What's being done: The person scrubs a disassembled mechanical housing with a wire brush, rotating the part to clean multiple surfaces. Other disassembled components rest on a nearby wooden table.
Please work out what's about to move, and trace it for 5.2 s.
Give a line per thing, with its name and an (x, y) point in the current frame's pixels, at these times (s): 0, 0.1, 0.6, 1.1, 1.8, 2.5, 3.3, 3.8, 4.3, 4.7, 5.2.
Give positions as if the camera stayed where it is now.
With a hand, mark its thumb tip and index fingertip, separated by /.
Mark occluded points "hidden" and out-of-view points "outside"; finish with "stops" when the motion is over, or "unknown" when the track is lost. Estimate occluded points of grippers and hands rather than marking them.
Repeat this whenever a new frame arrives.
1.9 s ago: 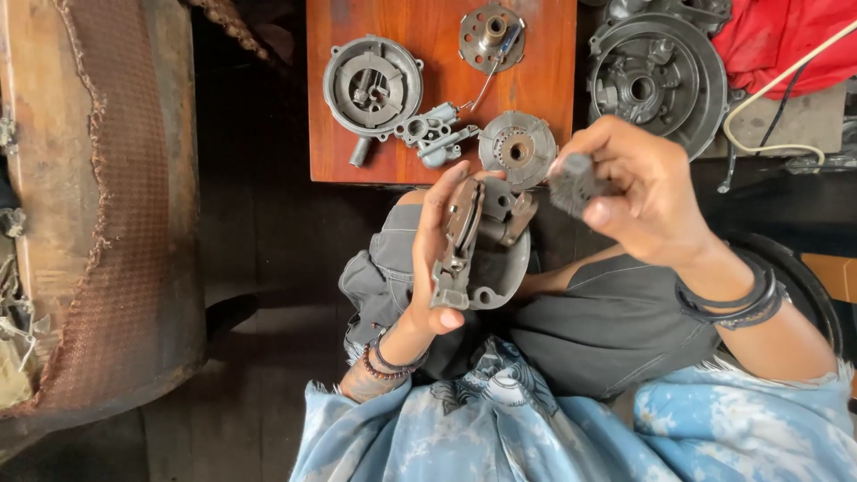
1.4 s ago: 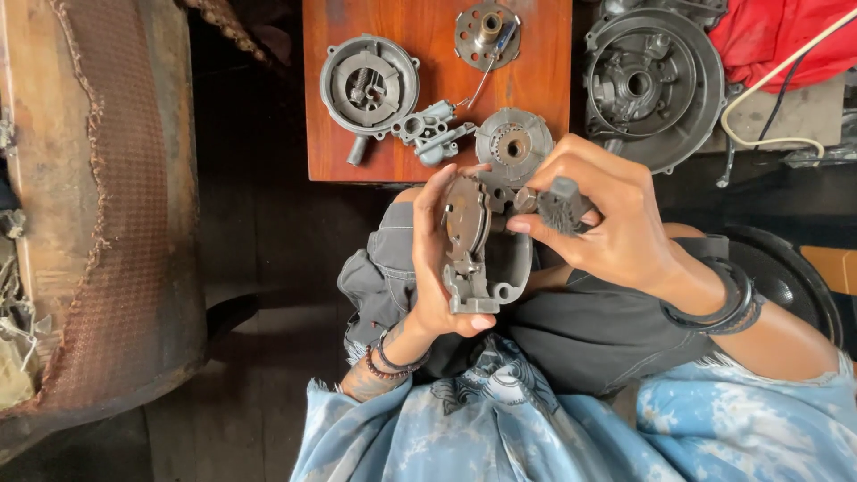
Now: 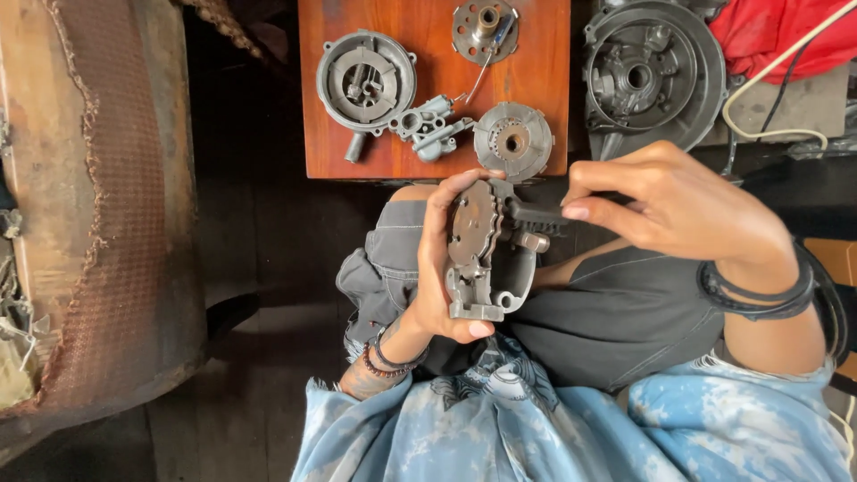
gray metal housing with toothed disc: (487, 248) (475, 250) (518, 335) (568, 256) (525, 212) (537, 232) (547, 211) (559, 243) (538, 183) (532, 208) (534, 197)
black-handled wire brush: (562, 216) (576, 232) (620, 261) (684, 222) (621, 211) (608, 200) (703, 196) (689, 207) (638, 184) (616, 183) (599, 190)
left hand: (484, 324)/(474, 177) (469, 331)/(455, 176) (534, 397)/(508, 311) (585, 288)/(587, 209) (535, 245)/(525, 160) (553, 272)/(549, 193) (561, 322)/(508, 124) (540, 352)/(535, 159) (542, 277)/(512, 95) (554, 313)/(503, 142) (570, 276)/(533, 158)
right hand: (569, 214)/(583, 214) (587, 225)/(596, 224) (636, 265)/(614, 242) (720, 230)/(704, 209) (640, 207)/(638, 195) (626, 215)/(629, 211) (629, 258)/(655, 170) (637, 239)/(618, 174) (669, 175)/(667, 161) (627, 188)/(648, 181) (617, 187)/(633, 179)

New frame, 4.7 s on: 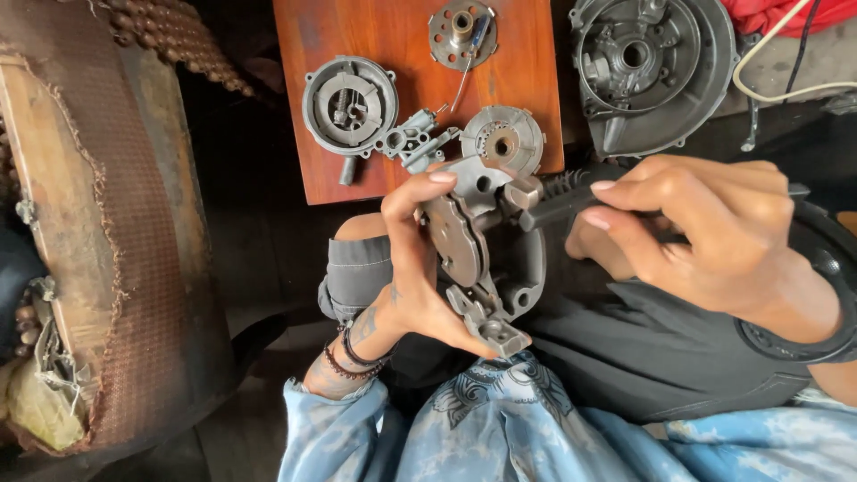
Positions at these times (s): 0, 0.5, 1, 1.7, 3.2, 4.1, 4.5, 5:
gray metal housing with toothed disc: (483, 245) (481, 236) (490, 232) (489, 213) (501, 225) (503, 236) (485, 233) (523, 240)
black-handled wire brush: (583, 199) (566, 208) (557, 236) (573, 187) (594, 202) (601, 221) (589, 224) (588, 247)
left hand: (518, 347)/(445, 183) (532, 308)/(469, 202) (536, 270)/(507, 249) (526, 240)/(479, 168) (541, 291)/(483, 148) (531, 317)/(501, 154) (509, 327)/(471, 156) (560, 301)/(551, 199)
right hand: (593, 206)/(616, 195) (584, 204)/(601, 193) (574, 240)/(579, 208) (589, 198)/(624, 243) (621, 211)/(636, 182) (608, 210)/(618, 199) (623, 232)/(626, 210) (597, 261)/(604, 226)

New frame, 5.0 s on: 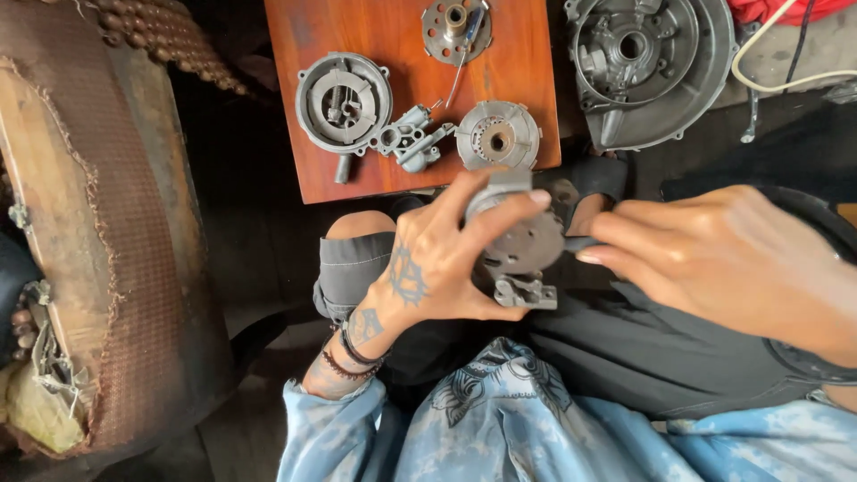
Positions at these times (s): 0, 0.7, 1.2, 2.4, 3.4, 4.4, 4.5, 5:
gray metal housing with toothed disc: (513, 238) (506, 233) (479, 236) (499, 235) (495, 249) (455, 240) (476, 244) (492, 249)
black-handled wire brush: (580, 244) (561, 237) (552, 225) (569, 230) (573, 223) (547, 243) (552, 221) (564, 223)
left hand: (552, 300)/(540, 196) (547, 254)/(544, 243) (502, 264)/(471, 185) (525, 268)/(518, 238) (524, 274)/(496, 199) (503, 253)/(465, 275) (498, 277)/(480, 190) (525, 282)/(497, 202)
right hand: (589, 258)/(596, 222) (573, 242)/(602, 244) (578, 236)/(582, 226) (573, 211)/(571, 261) (578, 241)/(591, 243) (582, 242)/(598, 250) (563, 234)/(565, 233) (572, 237)/(567, 231)

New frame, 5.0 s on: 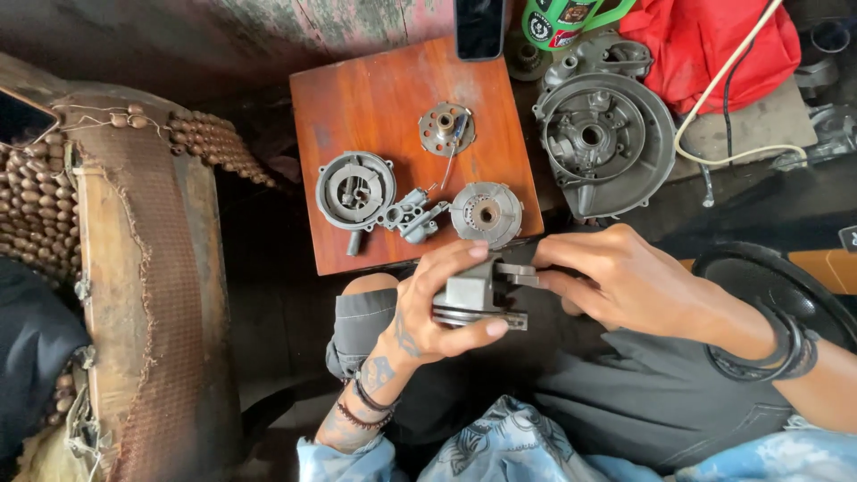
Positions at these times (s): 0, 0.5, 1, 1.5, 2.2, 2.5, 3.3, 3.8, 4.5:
gray metal housing with toothed disc: (474, 293) (445, 288) (479, 301) (457, 288) (453, 292) (449, 285) (478, 293) (481, 284) (452, 282)
black-handled wire brush: (532, 270) (528, 290) (533, 274) (541, 297) (559, 299) (549, 279) (549, 271) (537, 277) (548, 261)
left hand: (504, 320)/(474, 255) (485, 306)/(453, 315) (511, 334)/(482, 261) (492, 307)/(475, 316) (471, 321)/(444, 260) (498, 302)/(466, 308) (510, 312)/(506, 306) (516, 297)/(507, 283) (498, 308)/(461, 289)
right hand: (539, 281)/(535, 277) (557, 285)/(568, 286) (544, 288)/(542, 277) (567, 291)/(580, 292) (554, 324)/(567, 306) (564, 305)/(564, 282) (555, 283)/(558, 267) (536, 296)/(557, 275) (561, 273)/(554, 253)

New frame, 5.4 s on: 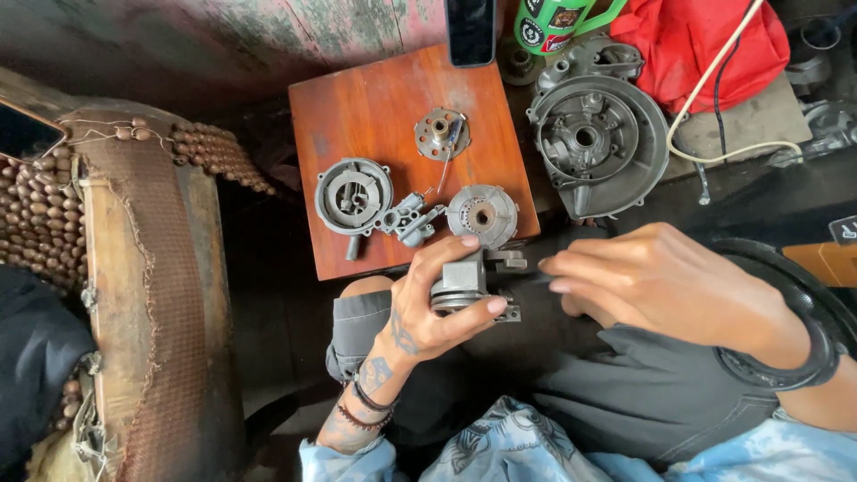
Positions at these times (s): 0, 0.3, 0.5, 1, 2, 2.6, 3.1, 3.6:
black-handled wire brush: (538, 278) (528, 277) (522, 275) (522, 272) (536, 281) (547, 286) (537, 274) (529, 271)
right hand: (561, 291)/(559, 275) (550, 293)/(552, 279) (550, 286)/(546, 274) (534, 286)/(548, 281) (560, 291)/(565, 273) (591, 292)/(577, 269) (569, 287)/(562, 270) (544, 288)/(556, 273)

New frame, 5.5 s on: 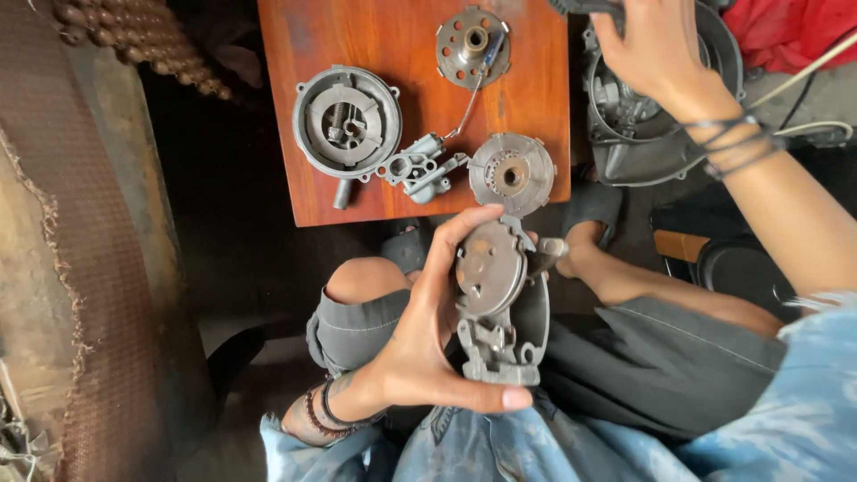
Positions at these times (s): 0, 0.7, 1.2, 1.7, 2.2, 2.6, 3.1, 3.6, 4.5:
gray metal housing with toothed disc: (499, 295) (555, 341) (541, 359) (577, 381) (548, 386) (540, 382) (586, 378) (603, 384) (539, 385)
black-handled wire brush: (592, 5) (607, 329) (643, 338) (625, 303) (638, 316) (697, 252) (625, 324) (632, 325) (607, 339)
left hand: (523, 396)/(497, 207) (586, 407)/(582, 296) (573, 403)/(555, 315) (624, 417)/(627, 414) (561, 415)/(533, 399) (577, 423)/(517, 407) (584, 405)/(597, 391) (588, 405)/(605, 403) (566, 445)/(502, 397)
right hand: (600, 21)/(626, 22) (601, 341)/(604, 316) (671, 348)/(637, 349) (612, 336)/(616, 338) (630, 325)/(631, 299) (715, 295)/(709, 260) (613, 337)/(654, 328) (610, 323)/(626, 320) (636, 352)/(631, 334)

